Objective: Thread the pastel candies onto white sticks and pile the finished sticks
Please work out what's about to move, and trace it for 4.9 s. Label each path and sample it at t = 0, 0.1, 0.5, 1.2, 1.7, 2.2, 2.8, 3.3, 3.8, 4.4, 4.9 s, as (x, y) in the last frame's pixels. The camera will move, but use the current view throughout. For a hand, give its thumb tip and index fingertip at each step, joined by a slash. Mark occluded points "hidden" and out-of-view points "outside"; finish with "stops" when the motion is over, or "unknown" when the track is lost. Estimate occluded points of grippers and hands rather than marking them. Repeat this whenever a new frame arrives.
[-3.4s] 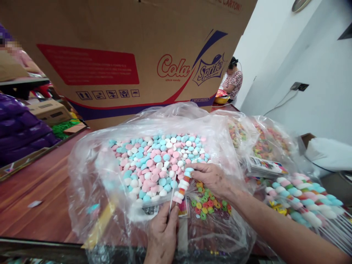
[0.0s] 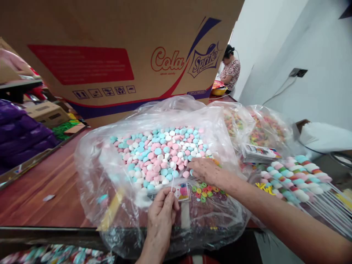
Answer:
white candy stick: (172, 187) (172, 187) (173, 188) (177, 183) (183, 185) (183, 186) (184, 186) (180, 190) stops
blue and pink candy pair: hidden hidden hidden (188, 172) (192, 166) (192, 167) (189, 168) (182, 179) (180, 182) stops
left hand: (174, 191)/(175, 193) (175, 191)/(176, 193) (175, 191)/(177, 197) (177, 194)/(179, 200) (179, 198)/(182, 197) (179, 198)/(183, 197) (182, 196)/(186, 200) (180, 195)/(182, 204) (178, 191)/(180, 199) (177, 192)/(180, 198) (179, 193)/(182, 200)
right hand: (194, 172)/(189, 173) (194, 173)/(191, 174) (182, 173)/(185, 171) (190, 176)/(189, 173) (192, 169)/(192, 164) (193, 166)/(190, 164) (193, 171)/(185, 163) (185, 184)/(176, 177) (202, 171)/(200, 174) (196, 171)/(196, 176) (197, 173)/(192, 173)

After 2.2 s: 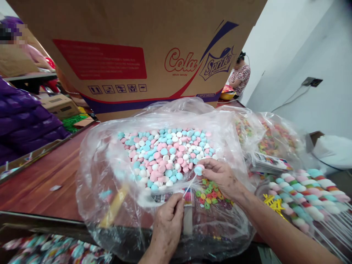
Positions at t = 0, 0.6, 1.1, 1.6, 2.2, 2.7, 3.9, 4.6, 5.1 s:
white candy stick: (188, 188) (189, 189) (185, 193) (183, 191) (182, 192) (183, 192) (187, 191) (183, 191) (181, 190)
blue and pink candy pair: (199, 170) (196, 171) (188, 181) (185, 185) (184, 185) (185, 186) (189, 187) (185, 186) (182, 185)
orange candy ring: hidden hidden hidden hidden hidden hidden (196, 174) (190, 176) (185, 178)
left hand: (184, 201)/(187, 200) (186, 199)/(190, 204) (185, 198)/(186, 208) (183, 194)/(184, 202) (182, 194)/(183, 201) (183, 196)/(186, 204) (187, 197)/(190, 200) unknown
right hand: (200, 170)/(197, 167) (199, 174)/(192, 166) (191, 187)/(181, 179) (208, 175)/(205, 178) (201, 175)/(201, 179) (203, 176)/(197, 176) (198, 174)/(193, 172) (208, 166)/(206, 169) (203, 174)/(203, 177)

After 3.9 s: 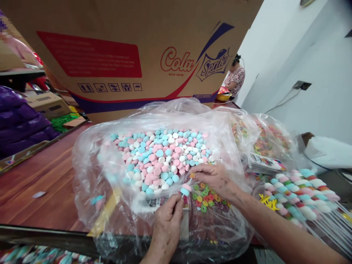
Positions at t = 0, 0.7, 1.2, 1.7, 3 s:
orange candy ring: (193, 176) (186, 179) (182, 180) hidden (185, 186)
right hand: (195, 176)/(189, 175) (204, 168)/(202, 171) (200, 176)/(200, 179) (196, 189)/(195, 192) (193, 184)/(182, 180)

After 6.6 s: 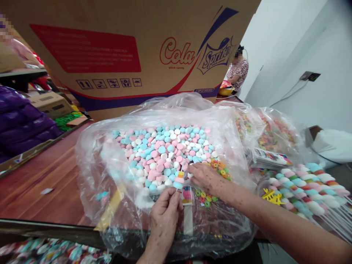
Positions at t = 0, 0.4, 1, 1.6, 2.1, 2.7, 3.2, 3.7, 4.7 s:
white candy stick: (177, 188) (181, 187) (185, 187) (186, 187) (183, 185) (182, 186) (178, 187) (180, 184) (178, 181)
blue and pink candy pair: (178, 183) (181, 184) (186, 185) (186, 186) (183, 184) (182, 184) (178, 187) (179, 186) (177, 184)
orange candy ring: (180, 176) (184, 177) (188, 179) (188, 179) (186, 178) (185, 177) (180, 181) (182, 179) (179, 177)
white and pink candy pair: hidden (193, 165) (195, 162) (195, 163) (190, 165) (186, 167) (180, 175) (183, 173) (180, 170)
left hand: (179, 192)/(179, 200) (181, 193)/(182, 202) (184, 195)/(187, 203) (185, 196)/(187, 201) (182, 193)/(184, 205) (180, 194)/(182, 207) (181, 191)/(181, 205) (181, 191)/(180, 205) (184, 190)/(179, 200)
right hand: (194, 177)/(189, 178) (195, 168)/(193, 164) (197, 162)/(199, 158) (196, 164)/(195, 158) (193, 167)/(187, 163) (191, 169)/(182, 164) (187, 182)/(176, 173) (211, 197)/(203, 183) (208, 205)/(200, 207)

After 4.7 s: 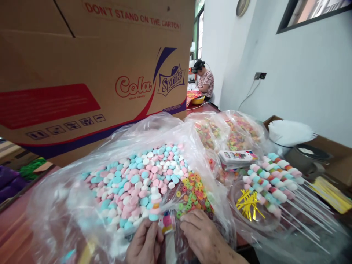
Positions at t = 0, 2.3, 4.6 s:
right hand: (187, 229)/(180, 234) (192, 240)/(185, 235) (212, 156)/(209, 158)

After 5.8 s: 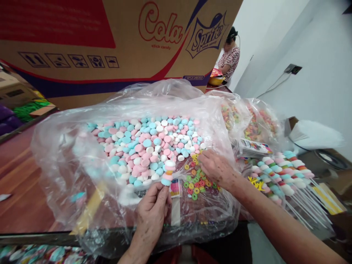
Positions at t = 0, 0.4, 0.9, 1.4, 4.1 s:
white candy stick: (168, 175) (178, 179) (180, 178) (180, 178) (156, 179)
blue and pink candy pair: (167, 180) (175, 185) (176, 184) (177, 184) (153, 186)
orange candy ring: (169, 173) (179, 179) (180, 178) (180, 178) (156, 179)
white and pink candy pair: (170, 166) (181, 172) (183, 172) (183, 172) (158, 172)
red candy ring: hidden (192, 158) (190, 159) (190, 159) (160, 164)
left hand: (167, 187)/(168, 198) (174, 192)/(176, 198) (175, 192)/(177, 199) (176, 192)/(176, 200) (154, 194)/(155, 205)
right hand: (203, 165)/(200, 167) (195, 159)/(193, 158) (192, 163)/(191, 158) (191, 160)/(191, 158) unknown

